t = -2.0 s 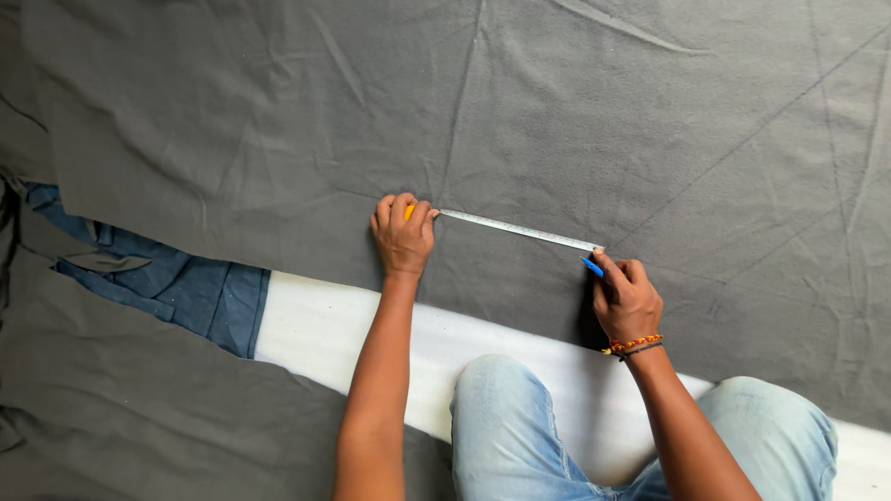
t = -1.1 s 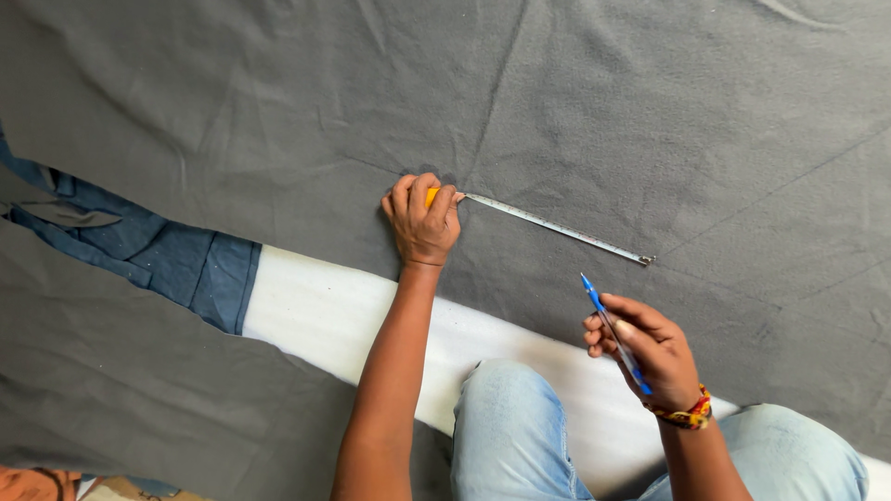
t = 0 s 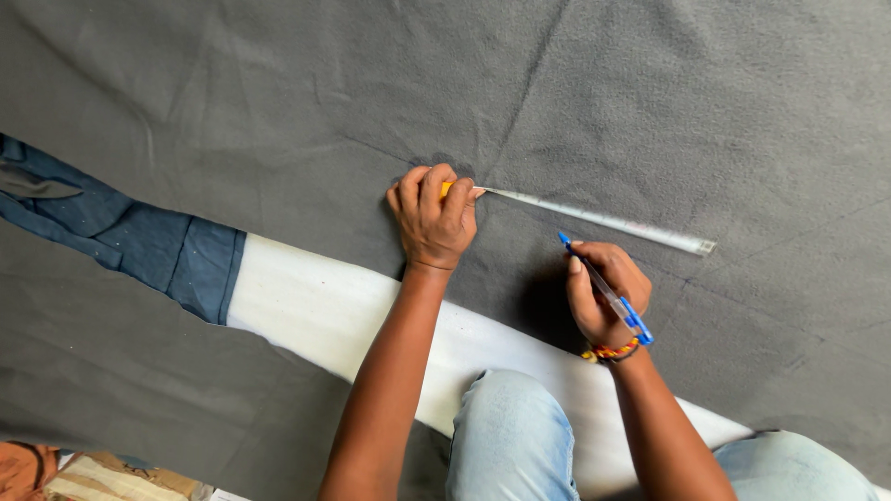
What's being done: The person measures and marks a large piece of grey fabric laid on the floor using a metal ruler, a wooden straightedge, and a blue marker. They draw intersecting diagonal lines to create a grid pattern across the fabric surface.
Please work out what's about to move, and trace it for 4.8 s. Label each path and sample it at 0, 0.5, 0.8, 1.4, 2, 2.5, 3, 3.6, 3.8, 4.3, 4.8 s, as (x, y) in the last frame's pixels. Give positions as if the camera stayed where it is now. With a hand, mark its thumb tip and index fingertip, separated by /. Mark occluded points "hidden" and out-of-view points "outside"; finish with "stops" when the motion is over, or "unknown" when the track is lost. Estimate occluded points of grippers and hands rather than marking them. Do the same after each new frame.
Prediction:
blue pen: (606, 289) (594, 281) (591, 284) (594, 279) (690, 264) (586, 231) (611, 229) (588, 238) (597, 236) (534, 253) (532, 250)
left hand: (482, 183)/(467, 184) (482, 188)/(470, 189) (482, 187)/(469, 191) (483, 186)/(467, 188) (475, 186)/(467, 184) (475, 189)/(470, 185) (456, 185)/(463, 179) (458, 182)/(465, 178) (461, 181)/(468, 178) stops
right hand: (580, 260)/(578, 251) (571, 250)/(571, 246) (568, 253)/(566, 248) (571, 248)/(569, 242) (677, 240)/(677, 227) (554, 214)/(560, 203) (578, 212)/(587, 200) (554, 222)/(565, 216) (571, 215)/(574, 202) (509, 224)/(511, 215) (508, 222)/(510, 214)

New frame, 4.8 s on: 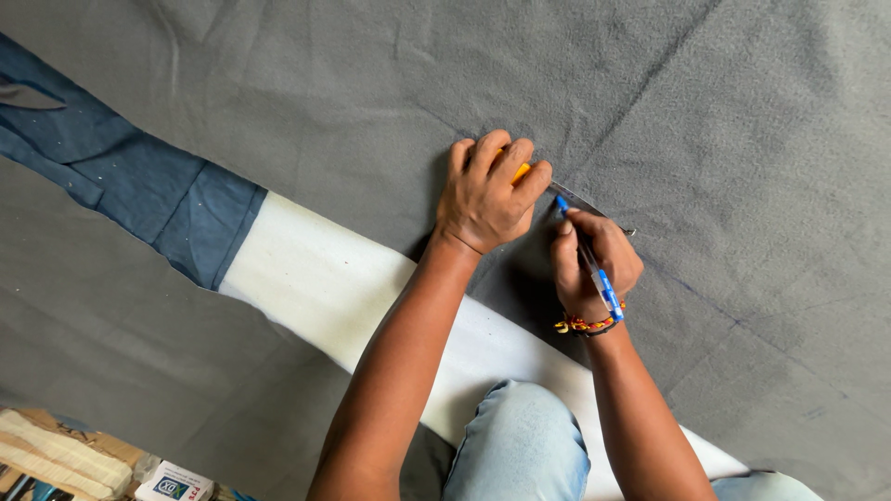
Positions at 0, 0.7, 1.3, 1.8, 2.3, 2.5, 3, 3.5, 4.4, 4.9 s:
yellow tape measure: (521, 173) (519, 168) (499, 146) (804, 59) outside outside outside outside outside outside
blue pen: (590, 259) (613, 282) (736, 345) outside outside outside outside outside outside outside
left hand: (534, 170)/(535, 169) (524, 169)/(534, 167) (518, 153)/(521, 138) (786, 72)/(796, 54) outside outside outside outside outside outside
right hand: (569, 225)/(572, 217) (592, 247)/(590, 239) (723, 321)/(742, 298) outside outside outside outside outside outside outside

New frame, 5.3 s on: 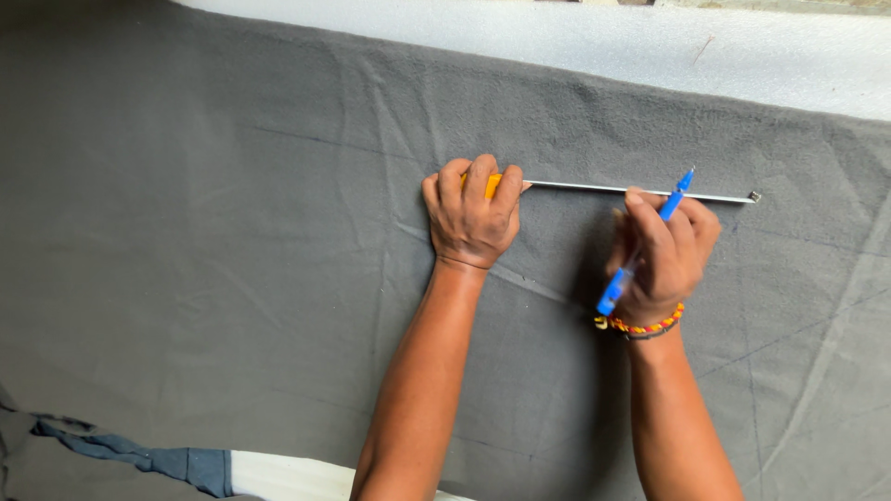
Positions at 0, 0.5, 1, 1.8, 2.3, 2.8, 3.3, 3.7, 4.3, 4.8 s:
yellow tape measure: (491, 185) (493, 180) (262, 136) (271, 141) (286, 138) (281, 137) (281, 138) (282, 138) (280, 138) (275, 132)
blue pen: (646, 242) (625, 203) (635, 201) (642, 213) (663, 212) (662, 225) (463, 207) (459, 214) (451, 209) (532, 363)
left hand: (523, 172)/(511, 176) (529, 171)/(513, 175) (309, 129)/(291, 127) (306, 134)/(295, 133) (310, 121)/(297, 130) (289, 124)/(294, 128) (287, 124)/(294, 129) (285, 124)/(292, 130) (286, 123)/(293, 129) (292, 125)/(290, 120)
right hand: (615, 206)/(630, 194) (604, 193)/(607, 187) (616, 186)/(618, 187) (626, 200)/(626, 198) (648, 197)/(646, 192) (654, 199)/(664, 166) (439, 174)/(439, 165) (434, 182)/(434, 178) (430, 175)/(427, 171) (528, 333)/(529, 317)

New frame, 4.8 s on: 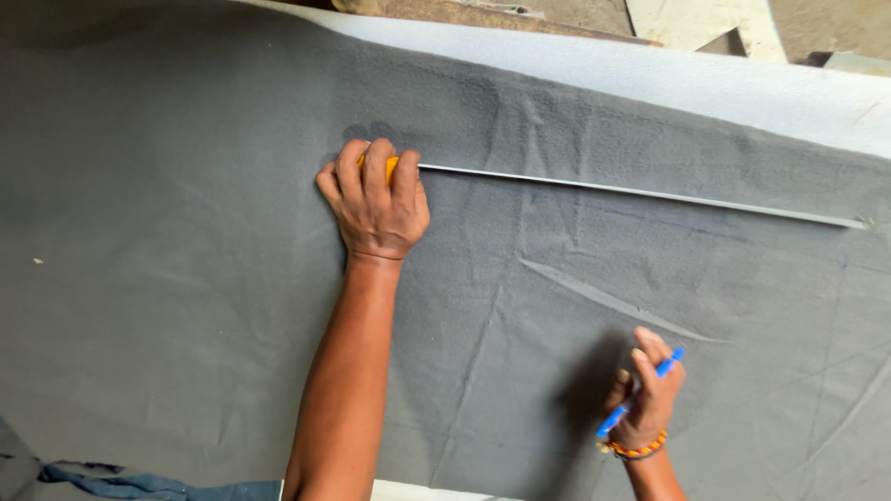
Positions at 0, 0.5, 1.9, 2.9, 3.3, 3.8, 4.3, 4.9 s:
yellow tape measure: (390, 168) (383, 163) hidden (344, 497) (350, 487) (352, 480) (353, 486) hidden
blue pen: (640, 394) (637, 382) (644, 374) (654, 362) (657, 357) (648, 358) outside outside
left hand: (406, 160)/(409, 157) (394, 164)/(400, 157) (411, 201)/(400, 181) (349, 481)/(328, 482) (357, 475)/(336, 476) (356, 472)/(333, 471) (373, 477)/(338, 477) outside
right hand: (629, 363)/(635, 351) (634, 365)/(635, 349) (634, 355)/(642, 342) (640, 346)/(649, 331) (647, 341)/(652, 329) (636, 350)/(639, 335) outside outside

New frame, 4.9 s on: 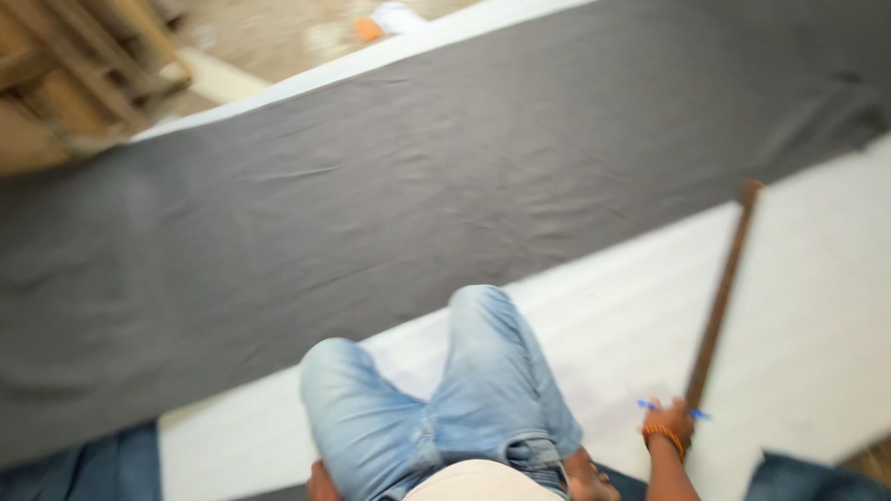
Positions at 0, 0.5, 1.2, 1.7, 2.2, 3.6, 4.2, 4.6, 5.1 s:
blue pen: (674, 411) (661, 415) (504, 370) (359, 328) (367, 284) (395, 290) stops
wooden straightedge: (720, 309) (717, 317) (668, 294) (319, 204) (188, 279) (232, 241) (234, 242) (229, 226) (232, 229)
right hand: (655, 391)/(684, 391) (668, 386)/(707, 398) (620, 301)/(649, 302) (320, 332)/(347, 308) (350, 289)/(353, 269) (388, 287)/(384, 278) stops

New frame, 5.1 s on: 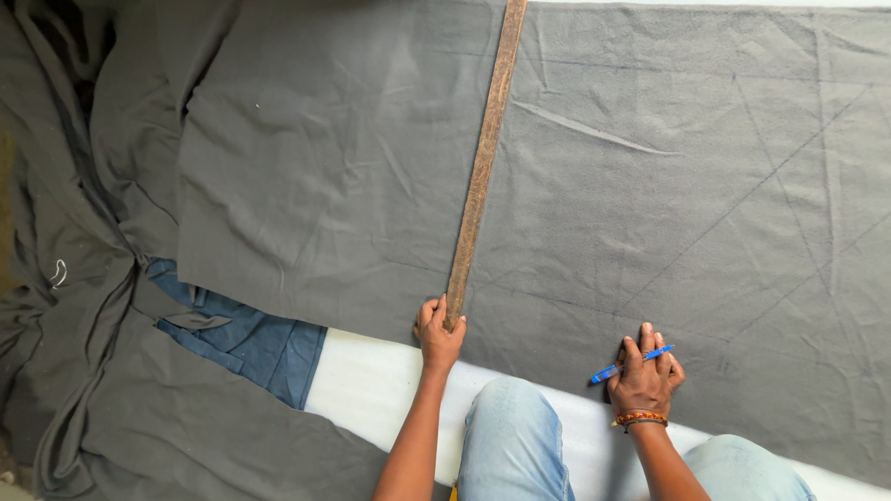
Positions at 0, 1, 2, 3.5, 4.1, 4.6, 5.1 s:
blue pen: (632, 365) (658, 259) (550, 25) (504, 218) (486, 300) (493, 284) (530, 121)
wooden straightedge: (480, 178) (481, 197) (501, 147) stops
left hand: (469, 312)/(448, 286) (472, 175)/(492, 129) (476, 186)/(504, 151) (481, 179)/(507, 145) (476, 184)/(510, 148) stops
right hand: (623, 355)/(626, 338) (641, 244)/(629, 235) (544, 24)/(546, 15) (501, 221)/(499, 209) (481, 299)/(480, 282) (484, 278)/(483, 273) (526, 123)/(526, 111)

